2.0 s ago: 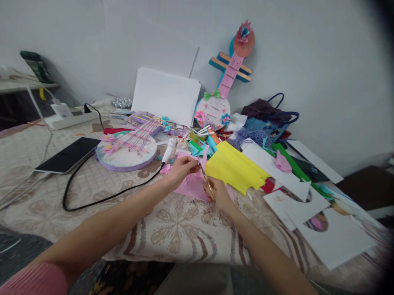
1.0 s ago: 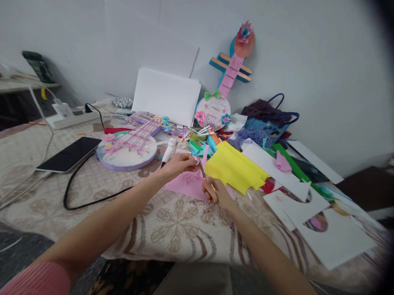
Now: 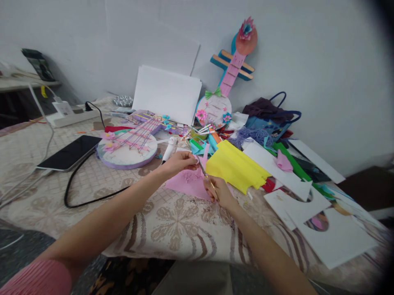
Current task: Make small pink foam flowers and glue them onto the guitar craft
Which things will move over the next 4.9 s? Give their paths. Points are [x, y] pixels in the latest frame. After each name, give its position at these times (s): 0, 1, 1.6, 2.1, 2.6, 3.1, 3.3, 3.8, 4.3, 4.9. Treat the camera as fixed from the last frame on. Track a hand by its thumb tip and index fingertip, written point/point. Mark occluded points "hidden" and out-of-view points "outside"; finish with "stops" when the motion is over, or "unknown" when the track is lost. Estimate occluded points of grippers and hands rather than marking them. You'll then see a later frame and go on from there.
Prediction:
gold-handled scissors: [206, 176] [207, 176] [207, 176] [207, 175] [215, 169] [218, 166] [218, 166] [207, 175] stops
small pink foam piece: [197, 160] [197, 160] [197, 161] [197, 161] [202, 172] [206, 173] [206, 174] [201, 162] stops
left hand: [200, 161]/[195, 162] [199, 162]/[194, 163] [199, 162]/[194, 163] [199, 162]/[194, 163] [206, 168]/[201, 169] [209, 174]/[203, 175] [208, 172]/[202, 173] [202, 161]/[197, 164] stops
right hand: [202, 180]/[208, 190] [206, 177]/[208, 191] [204, 179]/[211, 191] [205, 178]/[209, 191] [204, 176]/[205, 178] [209, 175]/[209, 178] [209, 172]/[209, 180] [205, 175]/[206, 188] [201, 178]/[206, 189] [201, 178]/[207, 190]

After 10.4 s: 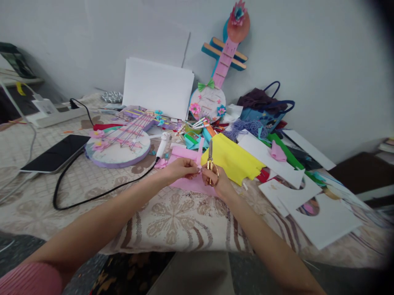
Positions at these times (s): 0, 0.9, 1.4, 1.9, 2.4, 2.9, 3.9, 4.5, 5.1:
gold-handled scissors: [211, 161] [211, 160] [211, 160] [209, 162] [203, 168] stops
small pink foam piece: [199, 170] [200, 168] [200, 169] [200, 169] [195, 157] [195, 156] [194, 155] stops
left hand: [202, 170]/[196, 171] [201, 169]/[195, 169] [202, 168]/[196, 168] [202, 169]/[196, 170] [196, 156]/[191, 157] stops
right hand: [203, 170]/[204, 174] [203, 168]/[204, 174] [203, 170]/[202, 172] [201, 170]/[202, 173] [200, 170]/[201, 182] stops

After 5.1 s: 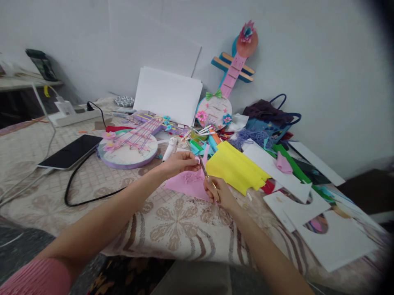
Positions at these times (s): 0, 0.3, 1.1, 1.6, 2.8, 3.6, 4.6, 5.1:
gold-handled scissors: [207, 176] [207, 176] [210, 172] [215, 170] [218, 168] [205, 178] stops
small pink foam piece: [198, 161] [199, 161] [200, 166] [205, 176] [206, 176] [198, 163] stops
left hand: [201, 162]/[197, 163] [201, 163]/[197, 163] [202, 167]/[197, 166] [207, 177]/[202, 176] [208, 176]/[203, 177] [200, 162]/[196, 165] stops
right hand: [204, 178]/[207, 191] [205, 178]/[208, 191] [205, 177]/[207, 186] [206, 178]/[207, 181] [208, 175]/[209, 179] [201, 180]/[205, 190] stops

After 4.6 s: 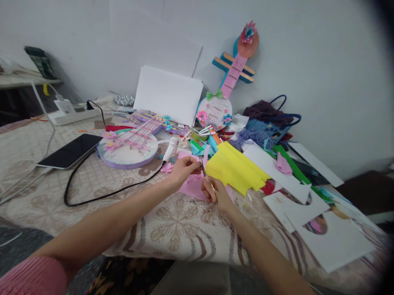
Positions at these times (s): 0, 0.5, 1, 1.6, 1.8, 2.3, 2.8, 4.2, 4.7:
gold-handled scissors: [206, 178] [206, 177] [206, 177] [206, 176] [206, 176] [206, 176] [208, 176] [210, 173] [217, 169]
small pink foam piece: [201, 163] [201, 163] [201, 162] [200, 161] [200, 161] [200, 160] [200, 160] [200, 164] [207, 171]
left hand: [203, 163]/[198, 166] [202, 163]/[198, 166] [202, 163]/[198, 165] [202, 162]/[198, 165] [201, 161]/[198, 164] [201, 160]/[197, 163] [202, 160]/[197, 163] [203, 163]/[197, 165] [210, 171]/[205, 173]
right hand: [203, 179]/[204, 191] [203, 179]/[205, 191] [202, 180]/[207, 191] [203, 178]/[208, 191] [202, 180]/[208, 191] [203, 179]/[208, 191] [205, 179]/[209, 191] [206, 177]/[207, 186] [207, 176]/[208, 178]

